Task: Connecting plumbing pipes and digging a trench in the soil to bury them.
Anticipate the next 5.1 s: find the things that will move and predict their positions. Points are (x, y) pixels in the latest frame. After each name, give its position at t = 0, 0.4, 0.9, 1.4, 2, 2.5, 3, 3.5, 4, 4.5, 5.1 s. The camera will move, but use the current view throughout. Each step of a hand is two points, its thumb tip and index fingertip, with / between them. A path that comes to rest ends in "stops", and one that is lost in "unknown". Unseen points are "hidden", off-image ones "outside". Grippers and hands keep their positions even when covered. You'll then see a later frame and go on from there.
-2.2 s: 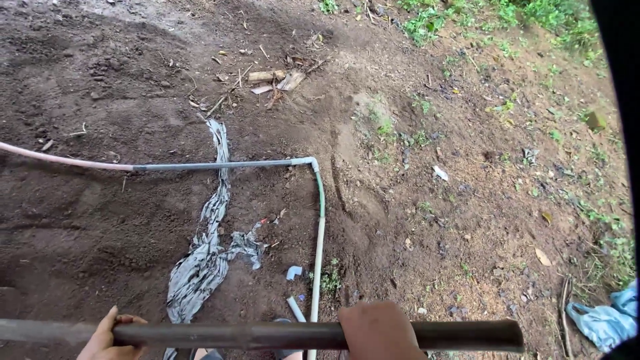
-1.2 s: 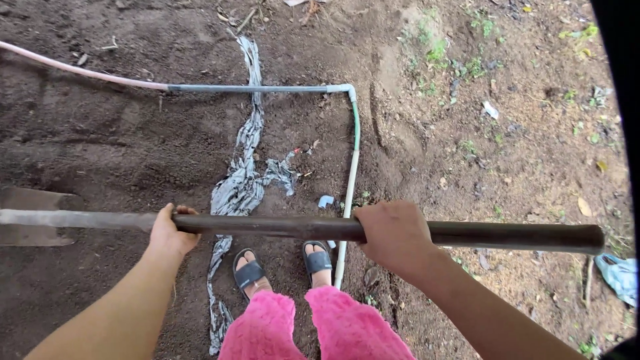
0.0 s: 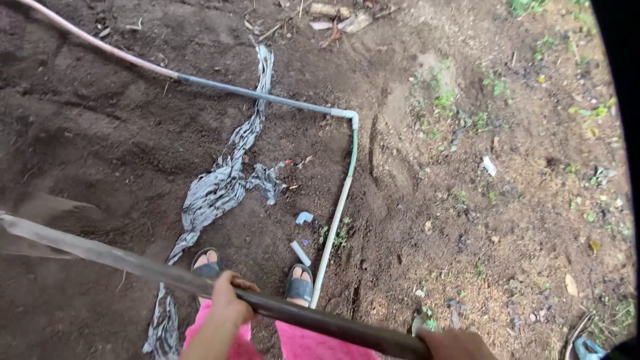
long-handled hoe: (250, 299) (217, 280) (282, 323) (230, 322) (259, 359) outside outside outside outside outside outside
left hand: (239, 274)/(230, 282) (170, 250)/(159, 259) (266, 288)/(259, 299) (200, 284)/(192, 292) (251, 319)/(239, 331) (211, 327)/(203, 338) (212, 355)/outside outside outside outside outside

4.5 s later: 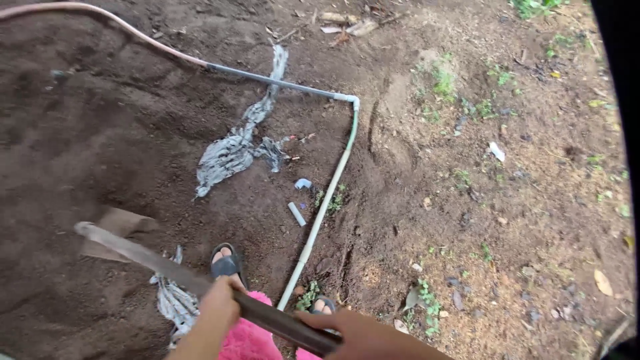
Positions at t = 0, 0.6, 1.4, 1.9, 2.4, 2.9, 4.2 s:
long-handled hoe: (245, 305) (185, 307) (160, 313) (141, 330) (60, 279) (49, 268) outside
left hand: (232, 292)/(233, 291) (176, 281)/(173, 281) (162, 290)/(163, 300) (155, 309)/(158, 322) (77, 266)/(85, 274) (62, 252)/(67, 262) (173, 325)/(173, 331)
right hand: (315, 355)/(289, 316) outside/(223, 310) outside/(199, 316) outside/(174, 326) (94, 307)/(84, 275) (45, 297)/(46, 259) outside

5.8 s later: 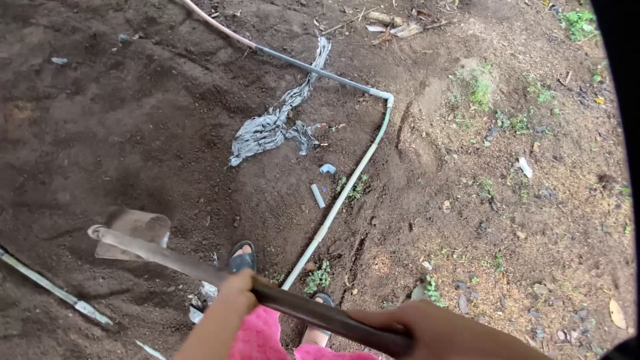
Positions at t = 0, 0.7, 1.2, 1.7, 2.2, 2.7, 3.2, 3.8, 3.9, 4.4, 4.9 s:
long-handled hoe: (265, 293) (222, 211) (204, 177) (197, 164) (214, 130) (224, 117) (225, 101) (194, 4) (197, 5) (235, 27) (264, 53)
left hand: (255, 274)/(253, 282) (212, 200)/(211, 208) (207, 181)/(211, 182) (202, 170)/(201, 175) (210, 149)/(209, 152) (218, 147)/(221, 148) (214, 143)/(222, 139) (187, 10)/(183, 21) (196, 15)/(194, 21) (236, 39)/(231, 42) (269, 66)/(268, 76)
right hand: outside/(331, 321) (275, 227)/(243, 206) (237, 167)/(216, 161) (231, 145)/(210, 144) (241, 88)/(229, 93) (261, 58)/(244, 73) (257, 24)/(250, 59) outside outside (252, 9)/(248, 16) (289, 38)/(285, 47)

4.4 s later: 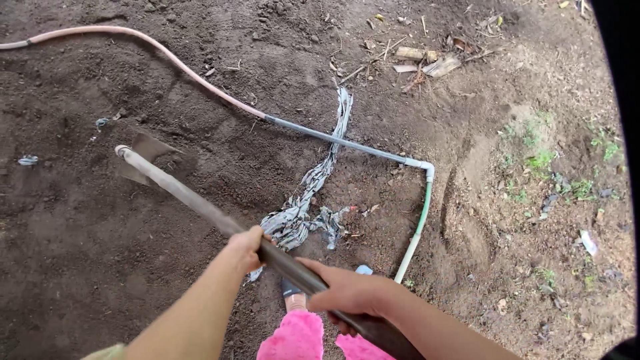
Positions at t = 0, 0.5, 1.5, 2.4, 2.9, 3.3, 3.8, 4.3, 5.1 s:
long-handled hoe: (270, 255) (313, 290) (326, 322) (356, 333) (358, 344) (403, 357) (342, 271) (388, 301) (371, 271)
left hand: (265, 235)/(259, 239) (314, 273)/(313, 282) (296, 273)/(292, 278) (321, 294)/(317, 300) (323, 302)/(323, 309) (370, 322)/(359, 325) (314, 240)/(304, 241) (361, 271)/(363, 277) (336, 241)/(343, 252)
right hand: (308, 307)/(292, 262) (372, 357)/(351, 312) outside/(383, 352) outside outside outside (464, 356)/(411, 305) outside/(471, 341) (502, 356)/(439, 299)

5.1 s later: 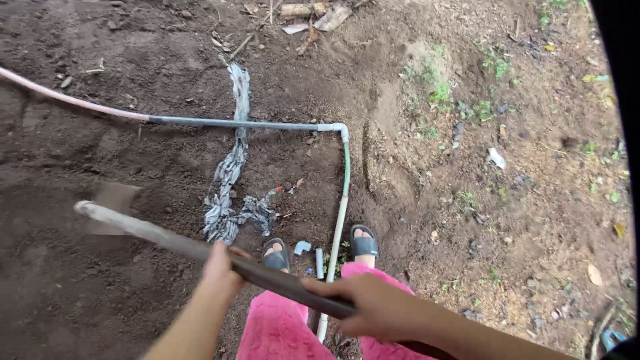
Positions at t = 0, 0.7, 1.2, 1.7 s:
long-handled hoe: (245, 268) (290, 273) (323, 265) (225, 217)
left hand: (223, 241)/(232, 250) (266, 254)/(265, 263) (314, 247)/(311, 251) (208, 199)/(209, 210)
right hand: (351, 322)/(298, 282) (419, 306)/(354, 277) unknown

